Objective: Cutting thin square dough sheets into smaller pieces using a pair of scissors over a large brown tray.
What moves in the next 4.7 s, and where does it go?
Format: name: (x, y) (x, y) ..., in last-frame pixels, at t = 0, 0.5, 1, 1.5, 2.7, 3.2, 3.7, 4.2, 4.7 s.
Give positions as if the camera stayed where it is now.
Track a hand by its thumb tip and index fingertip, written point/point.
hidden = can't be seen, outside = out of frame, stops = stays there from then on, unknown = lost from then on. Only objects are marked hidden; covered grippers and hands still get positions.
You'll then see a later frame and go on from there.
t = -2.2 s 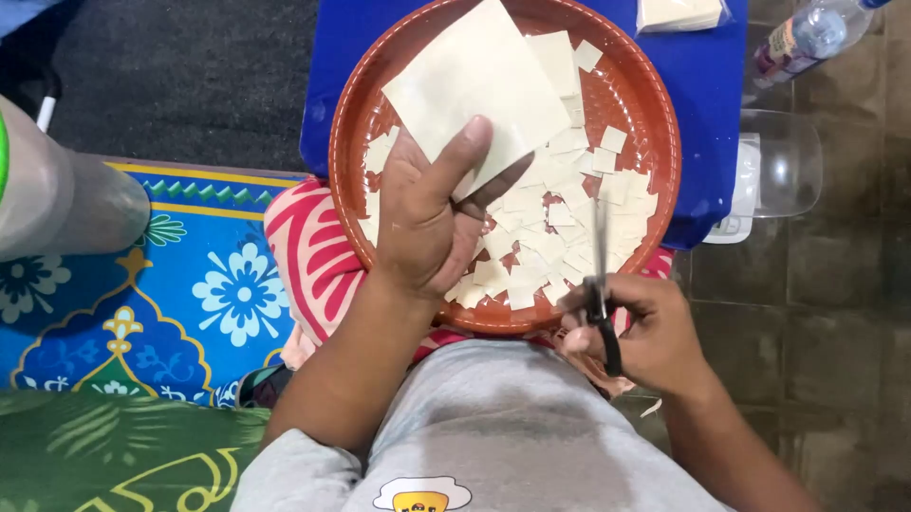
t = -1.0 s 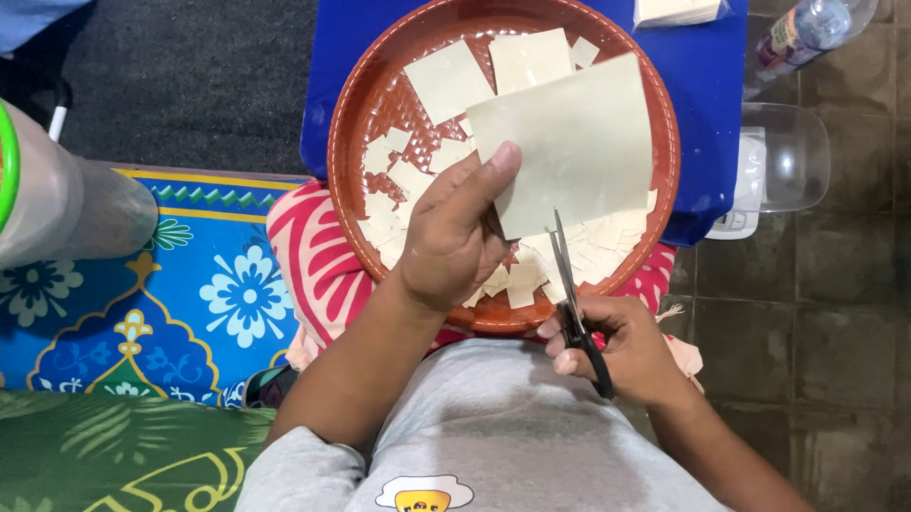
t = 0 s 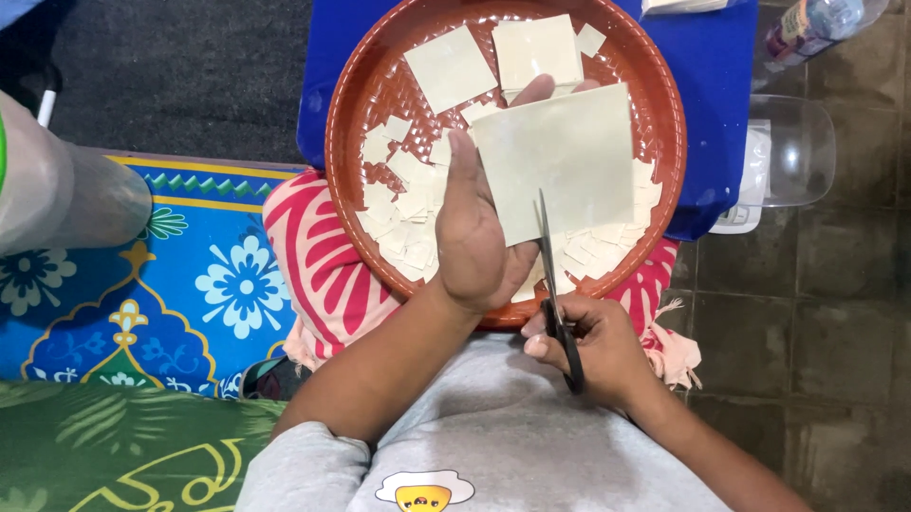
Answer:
black-handled scissors: (555, 302) (555, 303) (556, 301) (559, 301) (570, 292) (579, 292) (579, 291) (580, 289) (563, 270)
large pale dough sheet: (555, 162) (551, 167) (557, 168) (569, 178) (590, 198) (610, 220) (608, 217) (608, 216) (579, 196)
left hand: (458, 134)/(548, 85) (444, 153)/(531, 99) (479, 161)/(548, 130) (499, 174)/(559, 116) (520, 193)/(574, 158) (542, 214)/(591, 167) (538, 211)/(590, 167) (539, 213)/(594, 187) (523, 173)/(554, 133)
right hand: (529, 351)/(532, 336) (523, 349)/(531, 333) (522, 347)/(534, 333) (528, 347)/(538, 330) (529, 342)/(553, 336) (540, 349)/(558, 334) (540, 345)/(556, 328) (538, 335)/(557, 328) (529, 307)/(549, 319)

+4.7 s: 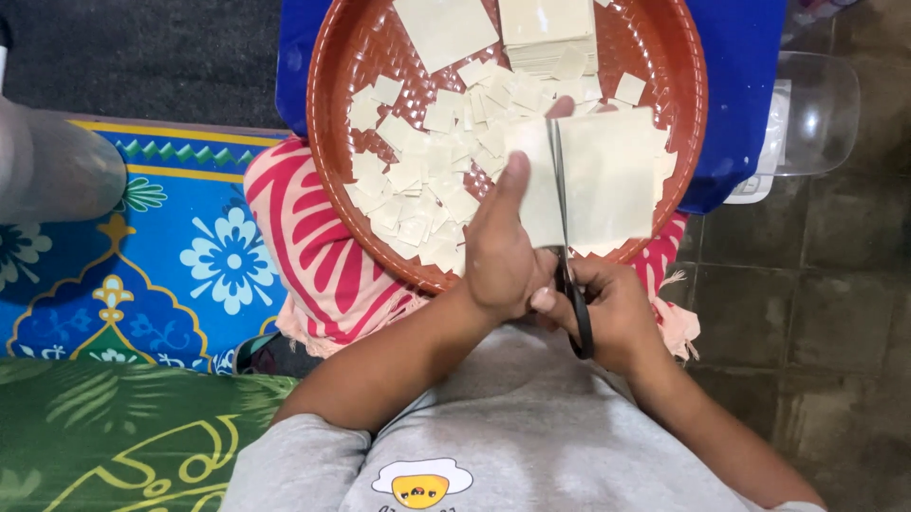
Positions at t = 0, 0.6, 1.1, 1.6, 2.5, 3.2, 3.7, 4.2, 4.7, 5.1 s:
black-handled scissors: (567, 256) (616, 268) (669, 220) (690, 217) (710, 205) (681, 206) (696, 222) (703, 226) (699, 227) (704, 221)
large pale dough sheet: (587, 179) (536, 141) (569, 183) (566, 196) (609, 211) (582, 219) (589, 230) (591, 231) (588, 229) (579, 214)
left hand: (526, 154)/(560, 108) (452, 120)/(515, 71) (492, 151)/(565, 115) (505, 163)/(567, 140) (539, 183)/(565, 160) (537, 183)/(586, 143) (545, 204)/(612, 166) (547, 204)/(615, 172) (554, 209)/(601, 161) (548, 194)/(584, 153)
right hand: (530, 296)/(550, 307) (574, 314)/(565, 299) (599, 235)/(597, 242) (615, 224)/(630, 225) (633, 223)/(653, 209) (613, 226)/(627, 218) (615, 238)/(631, 227) (621, 236)/(638, 230) (616, 236)/(633, 230) (613, 228)/(634, 218)

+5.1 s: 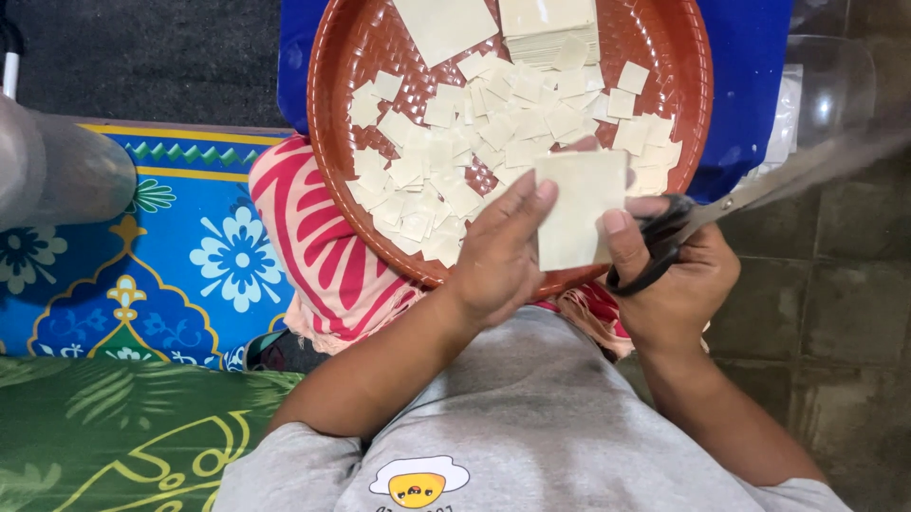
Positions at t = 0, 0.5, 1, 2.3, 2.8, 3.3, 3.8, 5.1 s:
black-handled scissors: (709, 213) (588, 287) (556, 295) (643, 104) (577, 274) (578, 270) stops
large pale dough sheet: (581, 208) (536, 186) (549, 189) (547, 179) (529, 96) (568, 89) (572, 108) (574, 116)
left hand: (549, 187)/(586, 145) (505, 168)/(522, 150) (505, 171)/(524, 162) (525, 176)/(538, 167) (487, 112)/(510, 109) (527, 98)/(555, 96) (531, 121)/(558, 110) (541, 134)/(569, 116)
right hand: (616, 221)/(637, 211) (560, 244)/(577, 227) (549, 251)/(547, 246) (580, 126)/(602, 102) (540, 322)/(545, 293) (545, 321)/(547, 293) (547, 319)/(549, 302) (549, 314)/(553, 302)

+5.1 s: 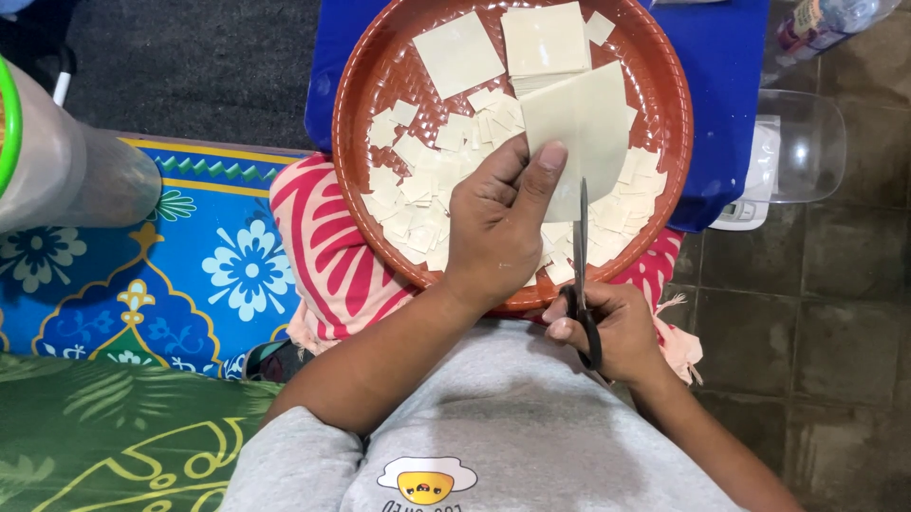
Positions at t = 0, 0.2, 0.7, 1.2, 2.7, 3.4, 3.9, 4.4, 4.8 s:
large pale dough sheet: (576, 139) (584, 149) (586, 150) (589, 163) (580, 173) (581, 179) (584, 183) (588, 186) (588, 192)
left hand: (546, 154)/(572, 140) (553, 164)/(577, 158) (557, 163)/(583, 160) (562, 175)/(585, 178) (549, 164)/(571, 150) (551, 172)/(573, 165) (555, 175)/(580, 177) (551, 181)/(578, 185) (551, 186)/(577, 187)

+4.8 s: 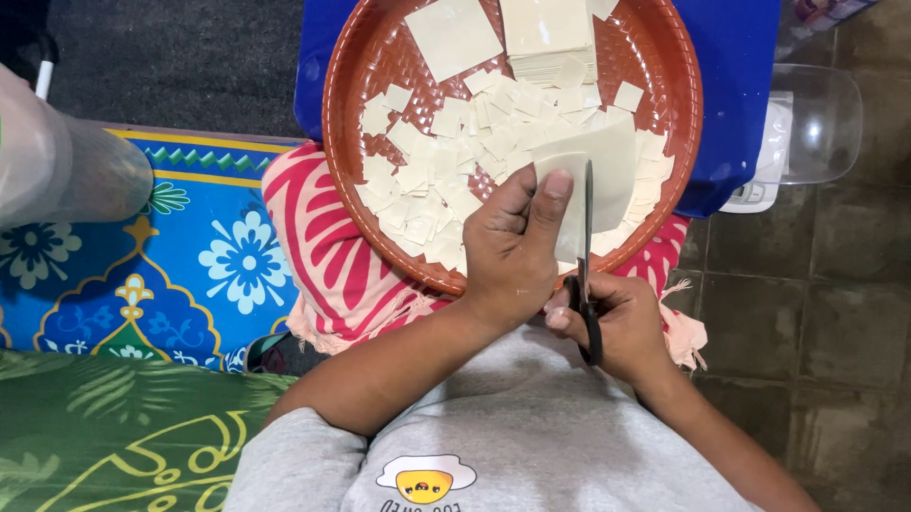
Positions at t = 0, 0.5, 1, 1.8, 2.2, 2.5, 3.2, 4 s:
black-handled scissors: (585, 267) (586, 267) (588, 266) (588, 264) (588, 264) (581, 259) (641, 212) (651, 210)
large pale dough sheet: (588, 188) (592, 192) (594, 198) (594, 200) (593, 202) (579, 196) (534, 193) (573, 246)
left hand: (550, 182)/(576, 183) (562, 189)/(586, 189) (566, 193)/(588, 196) (566, 190)/(587, 210) (568, 192)/(585, 223) (544, 182)/(573, 197) (494, 160)/(522, 154) (573, 243)/(575, 224)
right hand: (542, 315)/(556, 311) (545, 315)/(558, 312) (547, 314)/(564, 313) (545, 309)/(559, 312) (546, 309)/(562, 313) (540, 297)/(562, 315) (584, 237)/(596, 243) (589, 232)/(608, 226)

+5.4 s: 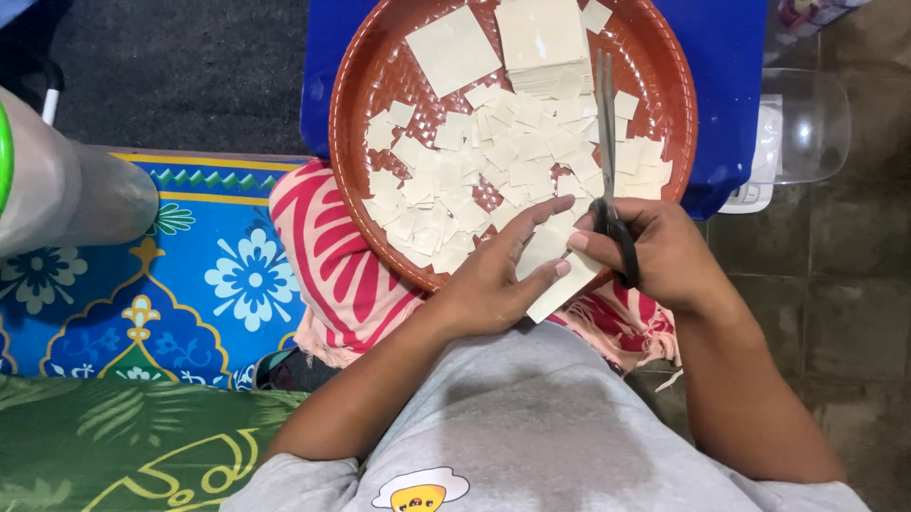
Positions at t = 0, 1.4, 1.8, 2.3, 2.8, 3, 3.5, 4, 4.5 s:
black-handled scissors: (609, 202) (649, 184) (659, 182) (667, 185) (670, 191) (684, 193) (679, 205) (725, 156) (710, 147)
large pale dough sheet: (559, 263) (575, 222) (597, 216) (608, 211) (610, 222) (619, 223) (612, 231) (603, 205) (596, 194)
narrow dough strip: hidden (500, 210) (487, 152) (473, 86) (460, 25) (462, 20) (471, 14) (457, 18) (457, 18)
square dough sheet: (453, 51) (453, 51) (464, 49) (476, 56) (474, 83) stops
left hand: (559, 269)/(566, 205) (503, 175)/(530, 157) (429, 42)/(430, 19) (444, 76)/(430, 54) outside outside (484, 77)/(487, 37) (471, 119)/(558, 120) (547, 191)/(585, 169)
right hand: (574, 244)/(581, 236) (604, 210)/(615, 205) (618, 211)/(626, 209) (620, 211)/(628, 208) (621, 220)/(630, 216) (635, 220)/(642, 212) (627, 233)/(635, 226) (642, 199)/(653, 182) (647, 174)/(654, 172)

